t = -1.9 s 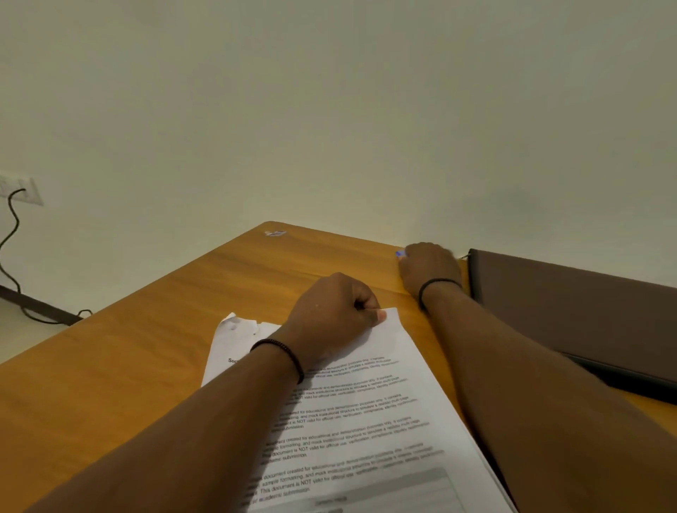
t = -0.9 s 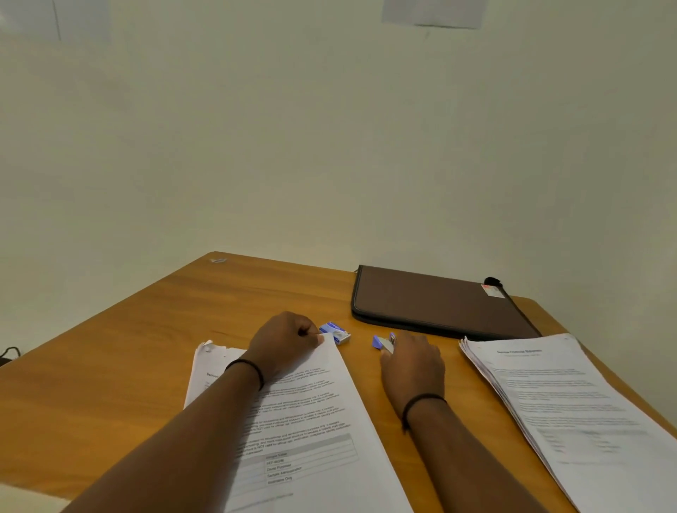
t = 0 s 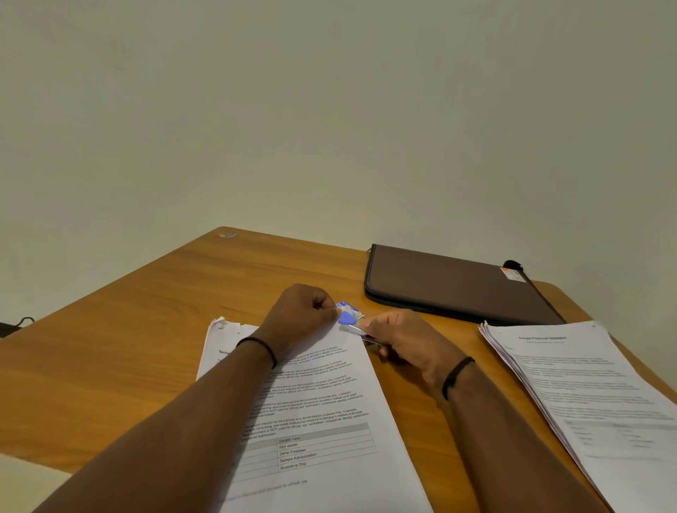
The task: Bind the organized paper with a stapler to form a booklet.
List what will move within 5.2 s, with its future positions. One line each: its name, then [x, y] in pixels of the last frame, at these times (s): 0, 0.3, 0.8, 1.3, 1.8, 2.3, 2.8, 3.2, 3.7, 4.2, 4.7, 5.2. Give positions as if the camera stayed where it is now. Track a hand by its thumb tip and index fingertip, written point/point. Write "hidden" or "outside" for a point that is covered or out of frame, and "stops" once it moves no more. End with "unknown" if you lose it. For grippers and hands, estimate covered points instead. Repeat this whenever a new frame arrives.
first stack of printed sheets: [307, 423] [304, 424] [309, 424] [306, 421] [303, 421] [268, 397] [202, 341] [192, 340] [176, 325] stops
second stack of printed sheets: [592, 407] [592, 407] [592, 407] [592, 407] [592, 407] [592, 407] [592, 407] [592, 407] [592, 407] [675, 446] [641, 419] [529, 259]
silver and blue stapler: [365, 330] [360, 337] [367, 344] [387, 319] [387, 321] [387, 323] [387, 323] [387, 323] [387, 323] [387, 323] [387, 323] hidden
left hand: [330, 311]/[328, 323] [334, 308]/[329, 320] [349, 338]/[348, 323] [339, 315]/[328, 325] [337, 314]/[322, 322] [297, 288]/[282, 263] [187, 292]/[172, 281] [191, 281]/[182, 275] [423, 370]/[410, 370] [520, 351]/[515, 354] [484, 333]/[494, 335] [425, 157]/[423, 160]
right hand: [359, 316]/[355, 343] [354, 328]/[353, 341] [355, 330]/[354, 345] [390, 312]/[390, 327] [361, 295]/[372, 322] [336, 316]/[336, 328] [264, 287]/[280, 264] [273, 296]/[275, 282] [480, 373]/[478, 357] [530, 397]/[556, 382] [609, 367]/[584, 384] [579, 229]/[585, 222]

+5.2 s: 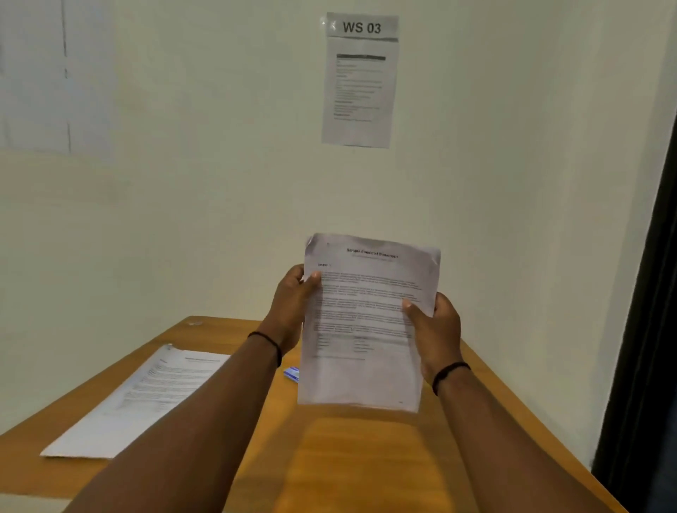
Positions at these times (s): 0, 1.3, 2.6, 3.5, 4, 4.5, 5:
second stack of printed sheets: [365, 323] [342, 402] [344, 389] [344, 381] [394, 389] [382, 393] [376, 401]
left hand: [322, 273]/[326, 271] [276, 365]/[288, 369] [279, 340]/[307, 360] [276, 340]/[306, 362] [313, 346]/[343, 368] [302, 346]/[331, 369] [291, 349]/[322, 371]
right hand: [405, 303]/[410, 299] [288, 369]/[297, 377] [312, 374]/[319, 341] [287, 396]/[294, 405] [345, 391]/[352, 369] [309, 418]/[319, 411] [304, 396]/[319, 407]

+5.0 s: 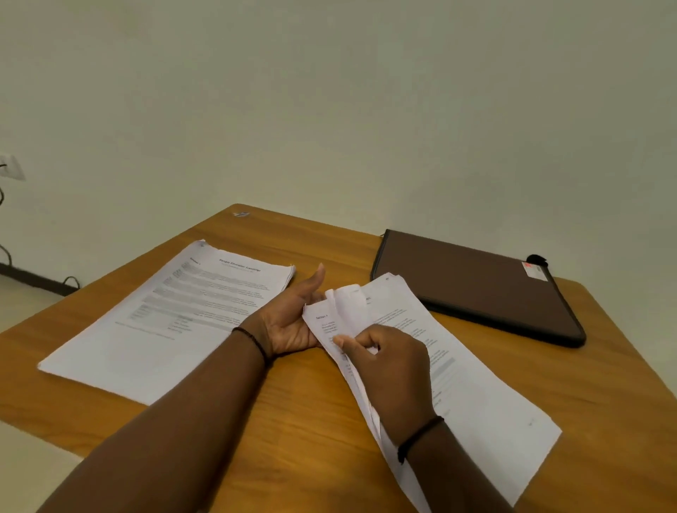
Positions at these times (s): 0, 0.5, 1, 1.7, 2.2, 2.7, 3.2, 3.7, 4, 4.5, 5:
second stack of printed sheets: [434, 381] [419, 386] [417, 394] [419, 392] [413, 395] [417, 389] [395, 346] [544, 367] [533, 376] [531, 374] [474, 363]
left hand: [330, 269]/[365, 300] [315, 267]/[350, 301] [317, 266]/[348, 305] [316, 263]/[351, 304] [314, 264]/[352, 304] [347, 322]/[362, 309] [347, 269]/[359, 256] [501, 254]/[500, 239] [509, 265]/[508, 262] [496, 186]/[479, 217] [433, 152]/[437, 182]
right hand: [337, 334]/[354, 350] [319, 331]/[329, 315] [308, 338]/[325, 349] [307, 333]/[322, 324] [334, 317]/[353, 308] [362, 303]/[367, 291] [451, 288]/[494, 271] [665, 325]/[664, 303] [640, 332]/[639, 317] [606, 185]/[621, 160] outside

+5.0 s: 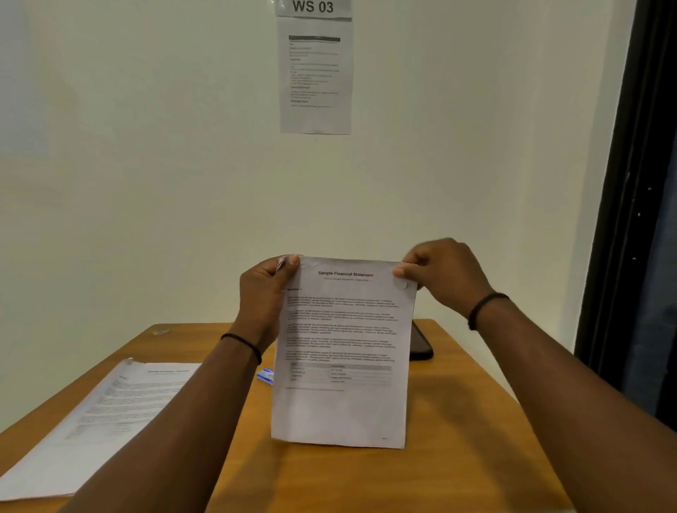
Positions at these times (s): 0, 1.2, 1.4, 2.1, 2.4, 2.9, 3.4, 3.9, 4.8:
second stack of printed sheets: [344, 351] [285, 432] [264, 454] [275, 456] [272, 460] [273, 467] [270, 462] [271, 463] [264, 464]
silver and blue stapler: [296, 371] [296, 371] [296, 371] [296, 371] [302, 369] [309, 379] [306, 390] [309, 392] [300, 395]
left hand: [297, 257]/[305, 269] [237, 350]/[234, 358] [222, 362]/[215, 375] [281, 377]/[271, 387] [280, 379]/[276, 387] [287, 374]/[277, 388] [300, 379]/[293, 375] [296, 397]/[297, 382] [296, 397]/[292, 388]
right hand: [394, 268]/[403, 276] [332, 343]/[332, 356] [302, 366]/[301, 375] [308, 354]/[313, 365] [302, 367]/[311, 378] [308, 371]/[310, 385] [305, 386]/[306, 397] [304, 384]/[302, 394] [298, 383]/[302, 397]

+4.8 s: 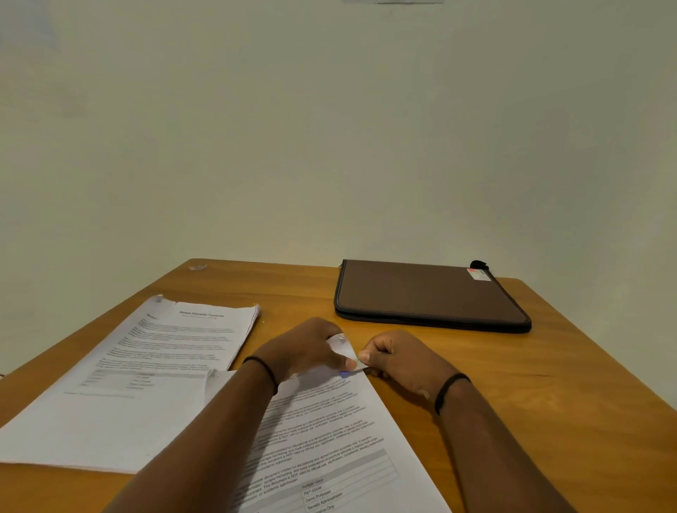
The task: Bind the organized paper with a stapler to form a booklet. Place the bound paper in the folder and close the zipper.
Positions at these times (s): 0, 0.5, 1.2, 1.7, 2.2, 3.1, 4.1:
second stack of printed sheets: [312, 444] [312, 443] [317, 425] [308, 393] [206, 366] [196, 342] [139, 304]
silver and blue stapler: [362, 367] [394, 339] [393, 330] [393, 330] [393, 330] [393, 330] [306, 281]
small blue staple box: [317, 324] [317, 324] [317, 324] [317, 324] [317, 324] [317, 324] [283, 279]
left hand: [355, 367]/[348, 353] [356, 370]/[346, 335] [312, 313]/[303, 296] [242, 344]/[229, 362] [132, 318]/[120, 329] [180, 291]/[172, 283] [278, 282]/[281, 284]
right hand: [358, 350]/[362, 370] [386, 333]/[398, 337] [354, 352]/[358, 363] [368, 332]/[357, 344] [256, 330]/[257, 341] [266, 296]/[259, 304] [309, 289]/[304, 286]

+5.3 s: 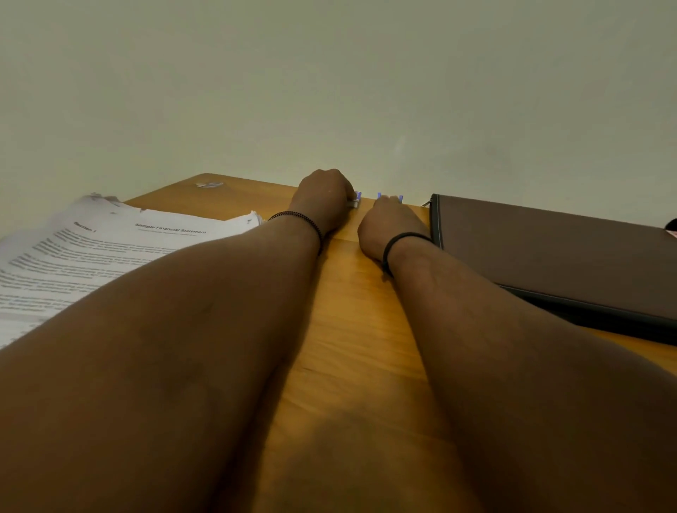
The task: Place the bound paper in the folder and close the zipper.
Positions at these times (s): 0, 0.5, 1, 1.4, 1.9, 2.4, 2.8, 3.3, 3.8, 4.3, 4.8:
silver and blue stapler: [389, 201] [374, 199] [377, 206] stops
brown zippered folder: [566, 262] [566, 262] [552, 279] [539, 303] [529, 313] [534, 309] [520, 302] [526, 313] [535, 313] [534, 310] [532, 308]
left hand: [344, 197]/[348, 196] [332, 186]/[338, 192] [399, 239]/[393, 232] [373, 283]/[368, 254] [377, 302]/[366, 284] [387, 325]/[407, 340] [441, 463]/[446, 504] [390, 389]/[411, 345] [411, 401]/[429, 337] [363, 365]/[372, 358] [373, 361]/[371, 321]
right hand: [378, 219]/[383, 201] [384, 181]/[376, 179] [445, 283]/[495, 252] [564, 495]/[568, 415] outside outside/[655, 493] outside outside outside [439, 454]/[444, 461] [428, 426]/[416, 450]

